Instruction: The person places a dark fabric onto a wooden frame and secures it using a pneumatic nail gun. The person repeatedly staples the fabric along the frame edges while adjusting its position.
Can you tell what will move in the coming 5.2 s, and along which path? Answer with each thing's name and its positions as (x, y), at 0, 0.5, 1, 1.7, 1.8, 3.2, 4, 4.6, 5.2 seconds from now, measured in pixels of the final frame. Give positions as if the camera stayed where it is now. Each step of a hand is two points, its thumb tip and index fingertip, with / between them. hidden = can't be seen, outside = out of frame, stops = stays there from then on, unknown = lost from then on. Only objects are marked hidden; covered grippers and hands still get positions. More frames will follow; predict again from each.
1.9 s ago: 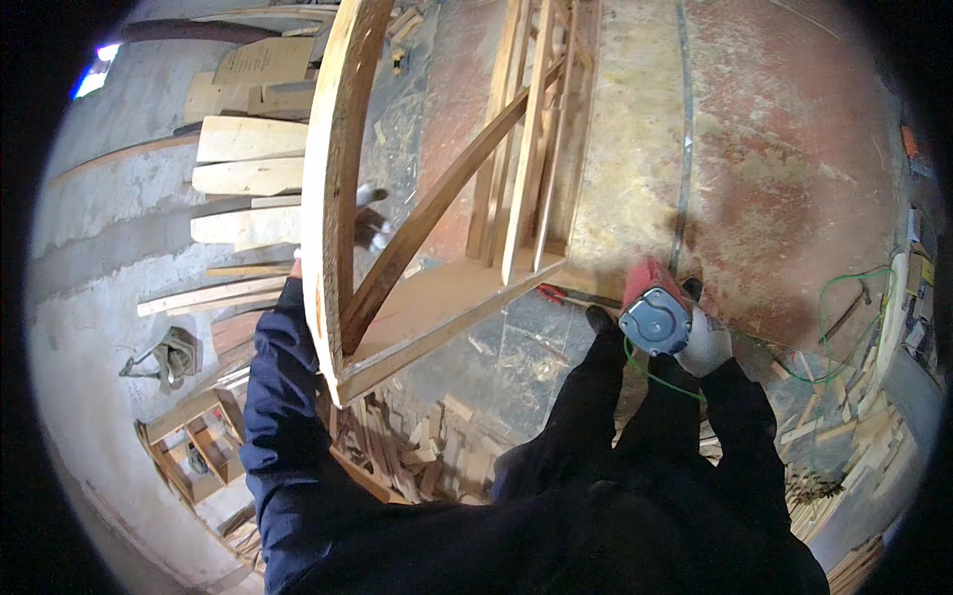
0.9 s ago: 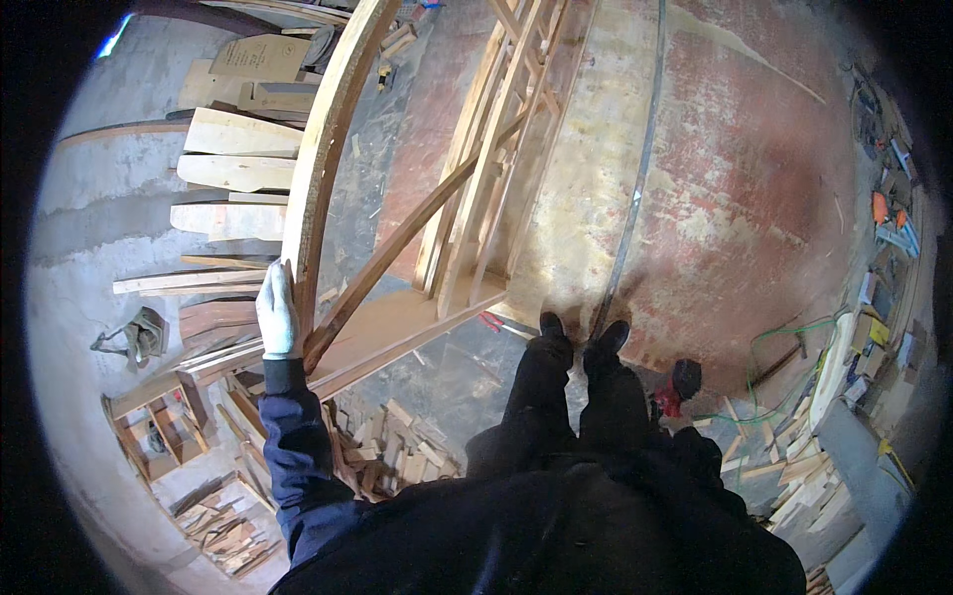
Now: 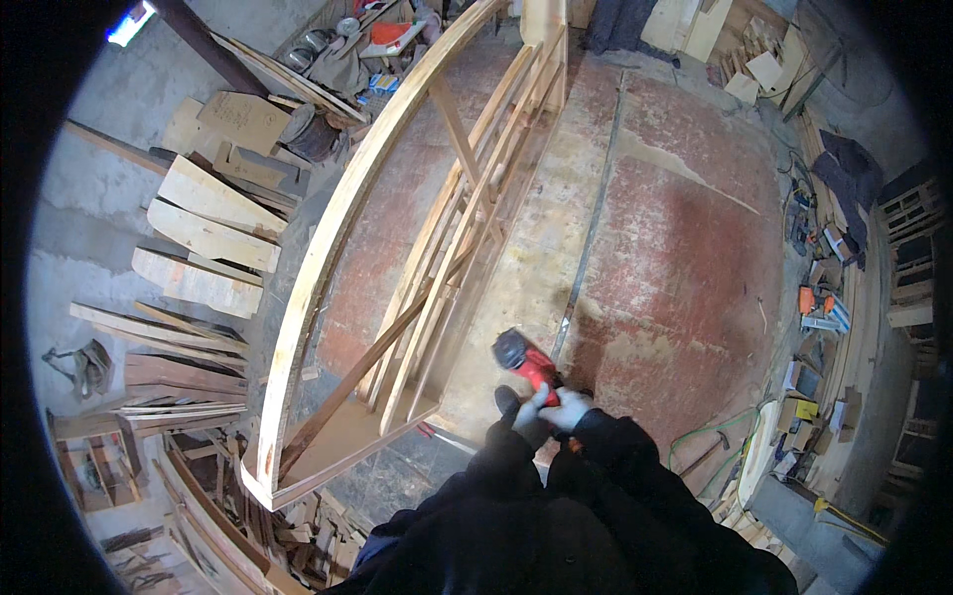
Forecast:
red pneumatic nail gun: (530, 366) (540, 361) (647, 333) (645, 396) (643, 398) (620, 513) (578, 554) stops
green air hose: (700, 434) (700, 434) (700, 434) (709, 422) (709, 424) (630, 471) (669, 492) (623, 513) (685, 466)
left hand: (541, 391)/(556, 388) (571, 370)/(575, 372) (651, 396)/(648, 384) (639, 429)/(638, 445) (635, 431)/(630, 448) (573, 494)/(567, 489) (653, 480)/(648, 483) (564, 223)/(559, 231) (569, 267)/(562, 271)
right hand: (538, 413)/(544, 404) (598, 396)/(603, 385) (648, 334)/(642, 339) (647, 387)/(642, 391) (642, 385)/(635, 389) (642, 520)/(635, 520) (617, 510)/(624, 500) outside (764, 551)/(766, 551)

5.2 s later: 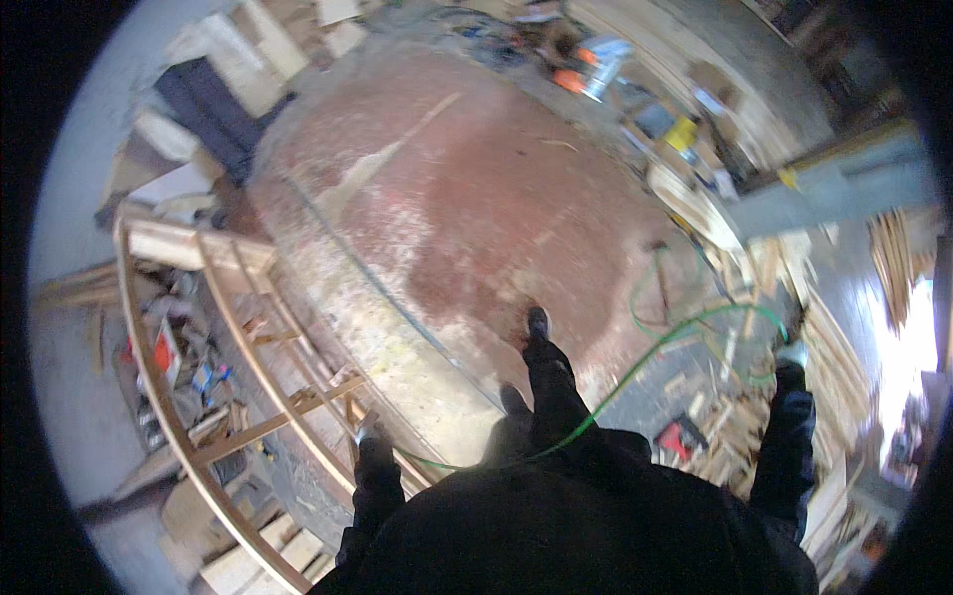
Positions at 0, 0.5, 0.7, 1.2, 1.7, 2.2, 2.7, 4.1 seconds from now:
large curved wooden frame: (253, 402) (253, 402) (253, 402) (253, 402) (253, 402) (266, 426) (291, 410) (444, 216)
green air hose: (610, 399) (553, 333) (521, 260) (378, 256) (259, 214) (230, 320) (224, 287) (424, 121)
left hand: (372, 411)/(374, 415) (379, 391)/(377, 395) (391, 405)/(395, 410) (307, 357)/(314, 360) (289, 490)/(291, 478) (275, 544)/(279, 531) (308, 533)/(299, 520) (577, 187)/(564, 195)
right hand: (778, 335)/(782, 329) (696, 133)/(693, 138) (620, 33)/(613, 32) (400, 5)/(400, 7) (170, 219)/(172, 226) (142, 361)/(142, 363) (166, 309)/(171, 307) (372, 75)/(372, 74)

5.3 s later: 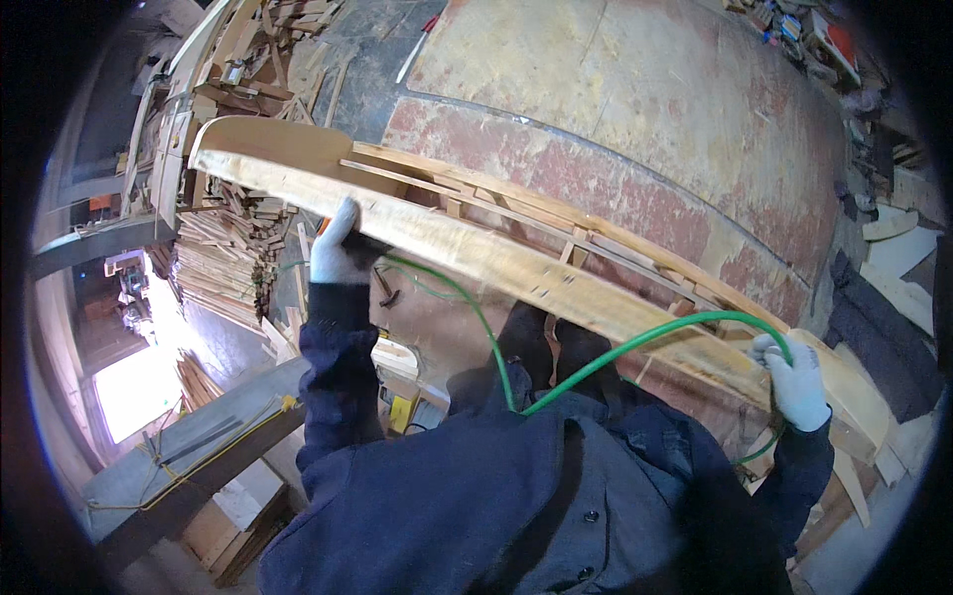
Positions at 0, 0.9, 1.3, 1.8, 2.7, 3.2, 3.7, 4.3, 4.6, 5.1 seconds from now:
large curved wooden frame: (558, 260) (627, 132) stops
green air hose: (610, 354) (559, 353) (556, 363) (558, 395) (775, 406) hidden hidden (838, 283) (837, 201) hidden
left hand: (345, 201)/(358, 188) (461, 251)/(464, 253) (444, 228)/(451, 231) (471, 213)/(472, 215) (801, 373)/(800, 366) (684, 303)/(671, 298) (775, 345)/(768, 344) (843, 276)/(836, 279) (835, 182)/(827, 184) unknown
right hand: (774, 355)/(763, 345) (678, 357)/(673, 339) (671, 347)/(665, 347) (682, 454)/(677, 454) (756, 417)/(752, 411) (732, 444)/(726, 446) (808, 409)/(803, 408) (885, 334)/(884, 332) (889, 292)/(888, 296) (902, 182)/(899, 181)

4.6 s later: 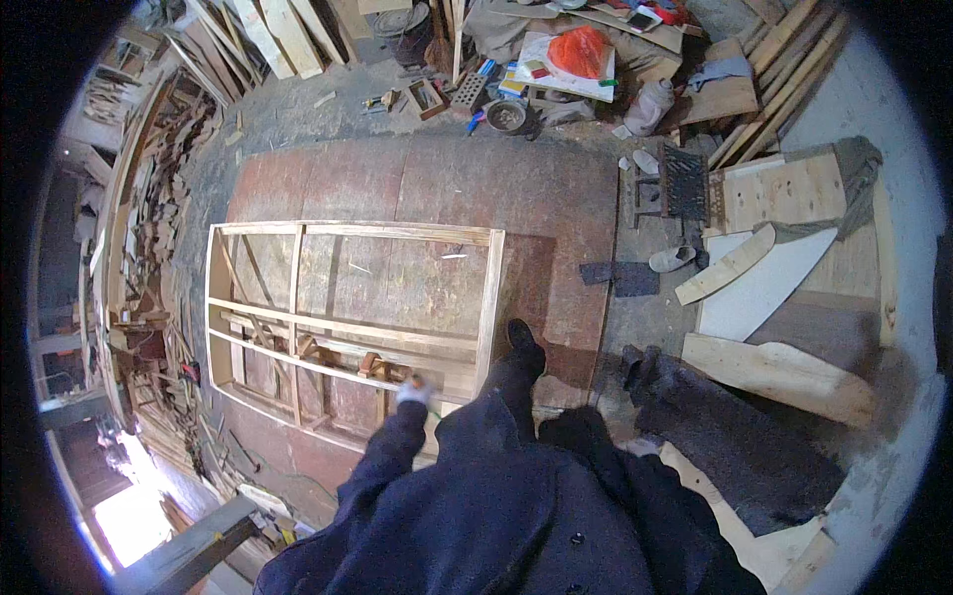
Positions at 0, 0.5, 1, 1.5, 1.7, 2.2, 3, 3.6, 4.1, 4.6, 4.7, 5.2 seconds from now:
green air hose: (298, 479) (390, 253) (395, 266) (396, 192) (344, 286) (310, 151) (258, 159) (285, 199) (314, 207) (310, 206) (306, 203) (268, 203)
yellow pneumatic staple gun: (381, 101) (381, 101) (381, 101) (381, 101) (381, 101) (381, 101) (381, 101) (381, 101) (383, 103) (393, 89) (396, 90) (268, 88)
left hand: (429, 383)/(422, 387) (480, 104)/(475, 99) (536, 114)/(522, 100) (543, 298)/(532, 286) (482, 258)/(476, 253) (389, 110)/(387, 116) (347, 82)/(348, 89) (322, 145)/(323, 150) (327, 149)/(330, 155) (331, 145)/(332, 150) (332, 143)/(333, 148) (308, 128)/(308, 133)
right hand: (630, 443)/(633, 445) (635, 274)/(634, 271) (457, 194)/(469, 217) (306, 108)/(304, 129) (388, 122)/(391, 132) (504, 87)/(507, 89) (445, 77)/(450, 78) (380, 90)/(382, 89) (383, 100)/(384, 101) (392, 89)/(393, 91) (390, 87)/(392, 86) (269, 83)/(270, 88)

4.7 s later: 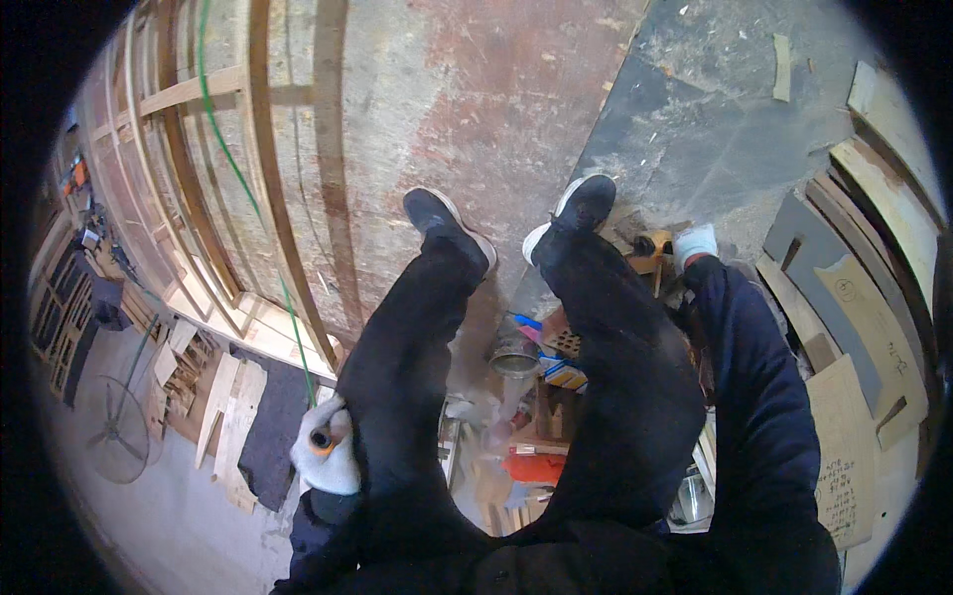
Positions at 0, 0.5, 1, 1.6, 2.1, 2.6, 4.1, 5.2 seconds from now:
green air hose: (238, 178) (106, 294) hidden hidden hidden (597, 164) stops
yellow pneumatic staple gun: (663, 250) hidden hidden hidden hidden hidden hidden (241, 570)
left hand: (340, 419)/(335, 402) (338, 485)/(329, 460) unknown
right hand: (675, 248)/(681, 241) outside unknown

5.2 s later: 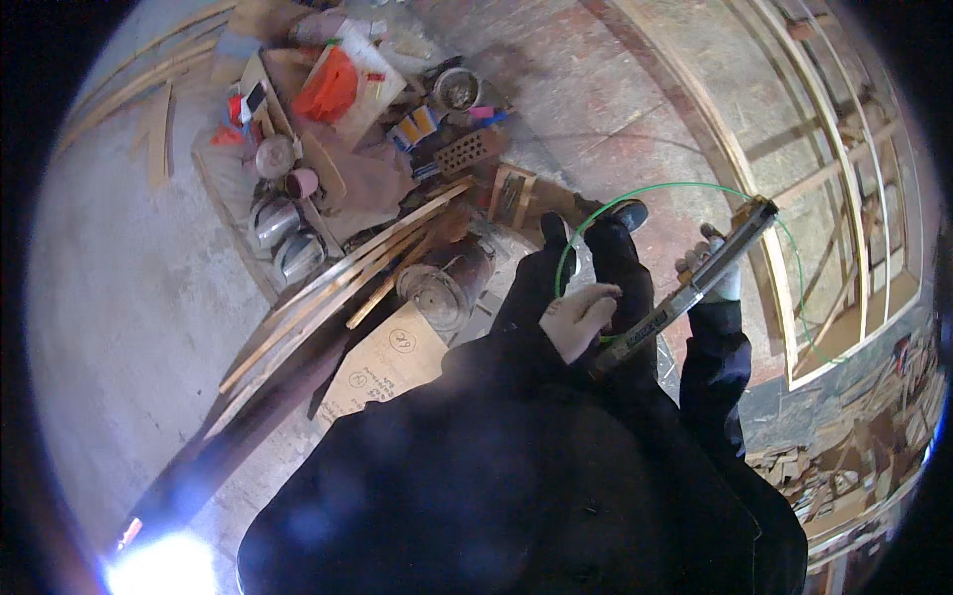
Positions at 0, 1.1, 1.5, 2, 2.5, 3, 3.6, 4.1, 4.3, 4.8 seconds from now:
yellow pneumatic staple gun: (703, 278) (617, 244) (615, 246) (595, 262) (595, 270) (589, 268) (584, 269) (582, 267) (586, 266) (589, 263)
strip of metal staples: hidden (507, 189) (505, 197) (503, 207) (560, 219) (579, 247) (576, 243) (577, 238) hidden hidden
left hand: (608, 307)/(613, 293) (512, 205)/(509, 202) (509, 205)/(501, 201) (501, 209)/(507, 208) (556, 220)/(565, 225) (568, 256)/(563, 254) (565, 247)/(562, 248) (568, 242)/(564, 242) (551, 248)/(555, 245) (526, 271)/(536, 270)
right hand: (717, 238)/(703, 225) (622, 240)/(610, 233) (615, 239)/(607, 234) (600, 246)/(591, 243) (591, 253)/(585, 249) (591, 249)/(584, 247) (583, 256)/(581, 249) (578, 256)/(577, 249) (589, 250)/(585, 247) (599, 245)/(593, 243)

